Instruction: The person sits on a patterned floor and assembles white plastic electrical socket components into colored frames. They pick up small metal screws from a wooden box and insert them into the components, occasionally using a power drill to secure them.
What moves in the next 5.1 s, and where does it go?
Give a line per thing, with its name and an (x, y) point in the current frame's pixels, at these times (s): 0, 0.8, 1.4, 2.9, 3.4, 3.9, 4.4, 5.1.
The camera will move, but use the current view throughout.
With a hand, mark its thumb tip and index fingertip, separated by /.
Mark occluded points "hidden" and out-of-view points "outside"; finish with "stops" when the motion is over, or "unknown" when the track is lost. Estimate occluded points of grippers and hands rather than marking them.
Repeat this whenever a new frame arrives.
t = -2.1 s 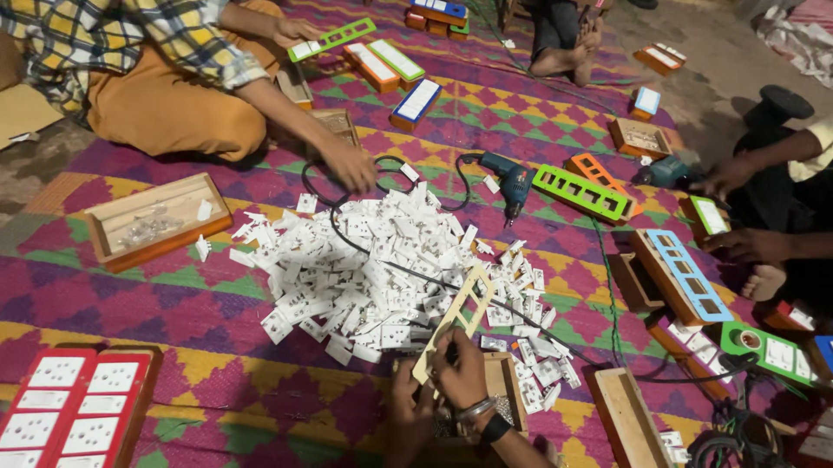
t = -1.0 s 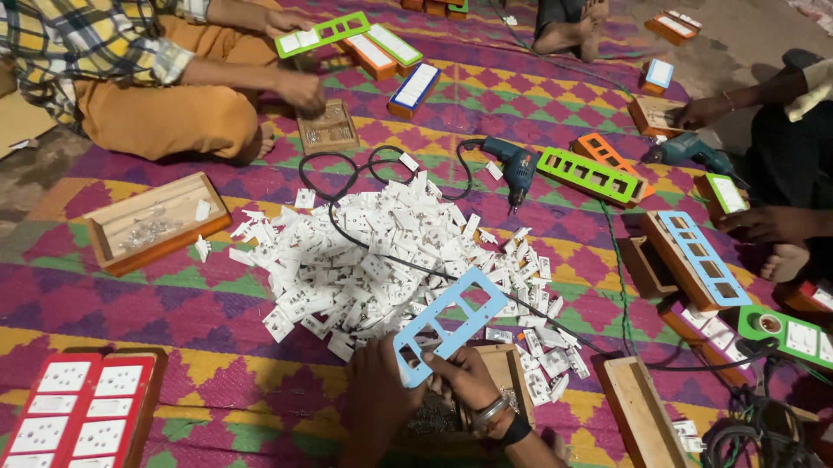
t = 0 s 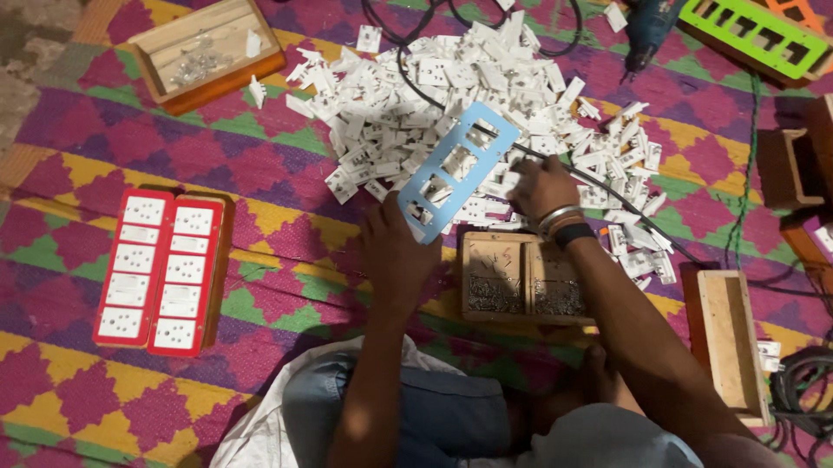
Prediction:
light blue switchboard frame with cream back: (457, 170) (452, 161) (504, 149) (547, 73) (550, 45) (562, 29) (551, 45) (538, 18)
white switch module: hidden (553, 185) (527, 164) (479, 120) (481, 98) (501, 78) (498, 82) (476, 71)
left hand: (438, 223)/(393, 189) (426, 221)/(378, 176) (459, 225)/(422, 157) (488, 143)/(451, 71) (482, 118)/(452, 46) (493, 109)/(467, 27) (496, 136)/(471, 34) (481, 102)/(444, 28)
right hand: (511, 186)/(516, 157) (526, 184)/(532, 165) (550, 184)/(551, 170) (514, 250)/(505, 227) (518, 226)/(519, 225) (577, 134)/(554, 125) (521, 129)/(522, 120) (505, 128)/(524, 150)

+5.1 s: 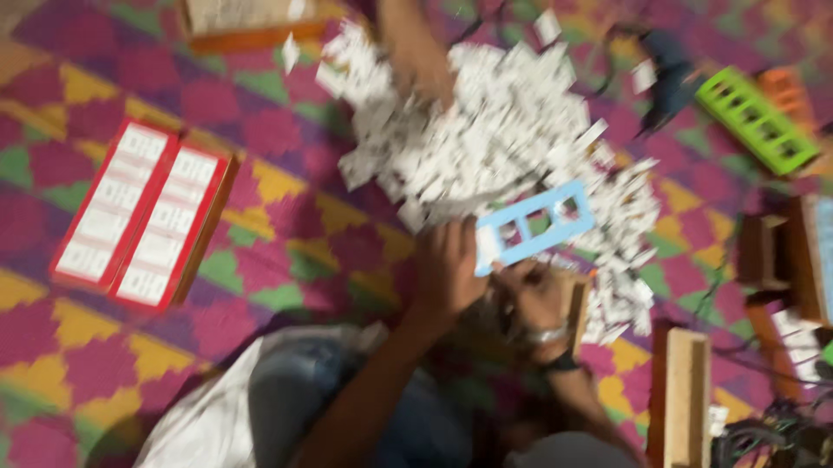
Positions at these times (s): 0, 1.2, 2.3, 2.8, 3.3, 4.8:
light blue switchboard frame with cream back: (531, 227) (523, 242) (561, 272) (593, 253) (609, 229) (560, 219)
white switch module: (485, 246) (481, 258) (520, 281) (543, 281) (561, 275) (512, 269)
left hand: (484, 263)/(471, 216) (472, 267)/(467, 229) (509, 286)/(508, 248) (546, 306)/(553, 266) (555, 280)/(560, 251) (498, 239)/(509, 227)
right hand: (497, 266)/(506, 281) (501, 324)/(503, 315) (536, 256)/(556, 267) (603, 259)/(596, 266) (626, 244)/(616, 250) (551, 261)/(545, 261)

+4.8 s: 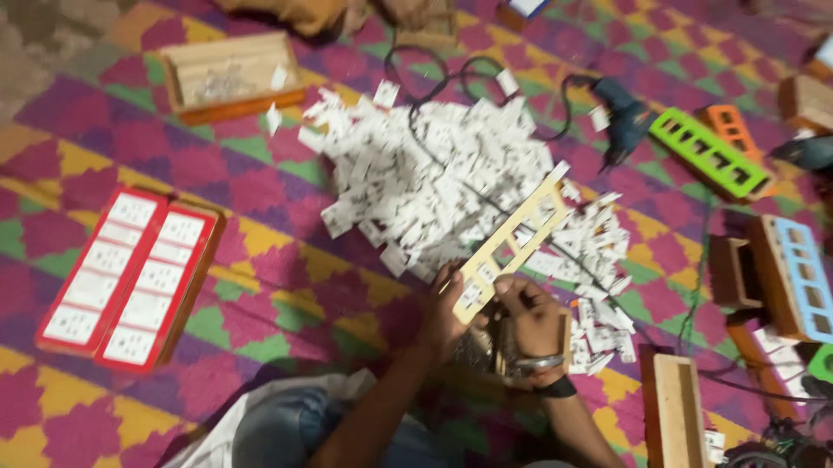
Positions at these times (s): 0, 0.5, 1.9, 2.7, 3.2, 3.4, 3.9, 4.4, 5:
light blue switchboard frame with cream back: (509, 250) (510, 265) (506, 258) (520, 279) (541, 286) (543, 284) (535, 286) (530, 290) (523, 283)
white switch module: (472, 298) (474, 308) (473, 305) (483, 324) (508, 321) (512, 319) (505, 322) stops
left hand: (457, 271)/(468, 260) (457, 281)/(470, 275) (454, 276)/(479, 275) (475, 298)/(485, 287) (503, 311)/(504, 296) (506, 308)/(508, 296) (504, 309)/(505, 297) (500, 304)/(501, 296) (496, 304)/(495, 295)
right hand: (502, 287)/(498, 288) (501, 304)/(505, 296) (507, 353)/(502, 319) (524, 377)/(529, 368) (529, 313)/(526, 309) (529, 309)/(525, 304) (521, 311)/(522, 307) (517, 310)/(520, 305) (511, 305)/(513, 300)

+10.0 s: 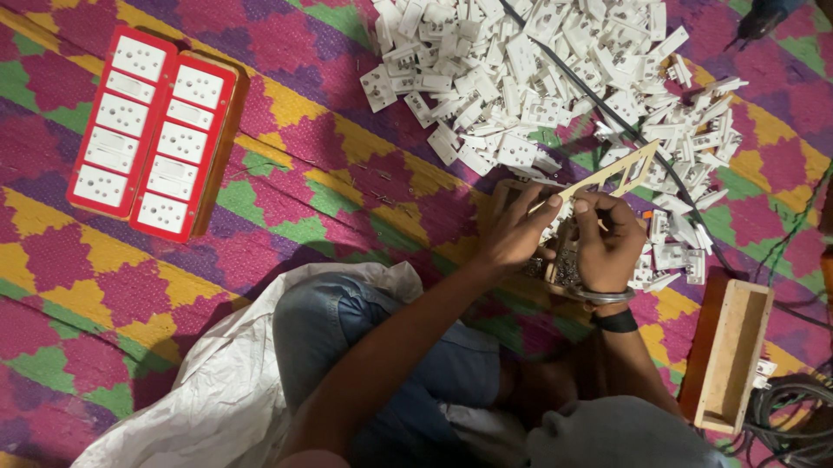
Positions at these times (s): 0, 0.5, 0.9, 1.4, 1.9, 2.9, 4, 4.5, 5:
light blue switchboard frame with cream back: (596, 181) (590, 178) (592, 183) (609, 183) (616, 190) (592, 216) (577, 133) (586, 154) (602, 177)
white switch module: (552, 227) hidden hidden hidden hidden hidden (523, 162) (530, 180) (544, 192)
white socket module: hidden hidden hidden hidden hidden hidden (661, 145) (643, 188) (570, 185)
left hand: (558, 198)/(549, 186) (557, 199)/(554, 189) (563, 208)/(562, 188) (569, 207)/(571, 195) (575, 212)/(578, 197) (591, 232)/(599, 207) (523, 186)/(515, 119) (520, 206)/(524, 132) (535, 208)/(546, 150)
right hand: (581, 205)/(581, 201) (569, 204)/(578, 196) (579, 203)/(581, 203) (596, 204)/(602, 206) (603, 206)/(615, 208) (637, 207)/(636, 219) (650, 158)/(680, 145) (643, 203)/(660, 194) (579, 206)/(590, 212)

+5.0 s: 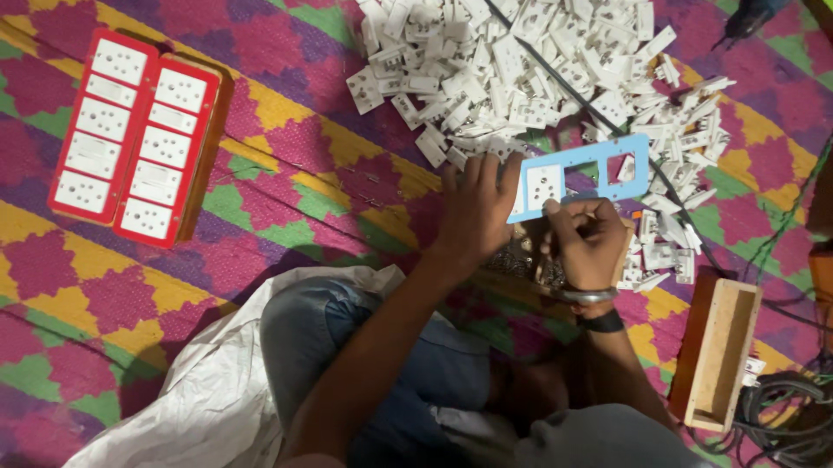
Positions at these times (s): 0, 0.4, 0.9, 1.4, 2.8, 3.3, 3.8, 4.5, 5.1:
light blue switchboard frame with cream back: (575, 178) (566, 166) (563, 171) (573, 181) (561, 168) (575, 189) (579, 192) (624, 176) (544, 112)
white switch module: (518, 194) (510, 189) (511, 192) (523, 200) (512, 189) hidden hidden (558, 206) (516, 177)
white socket module: (544, 186) (535, 177) (533, 183) (544, 190) (535, 179) (549, 198) (553, 201) (590, 188) (534, 147)
left hand: (510, 209)/(518, 151) (506, 204)/(505, 147) (501, 211)/(503, 152) (499, 201)/(518, 158) (498, 201)/(504, 149) (506, 204)/(524, 162) (521, 202)/(535, 163) (557, 230)/(593, 195) (532, 152)/(531, 102)
right hand: (553, 207)/(565, 213) (508, 256)/(516, 228) (554, 232)/(547, 223) (556, 216)/(557, 208) (517, 244)/(520, 239) (570, 194)/(568, 186) (565, 186)/(577, 187) (642, 180)/(633, 183) (587, 252)/(595, 239)

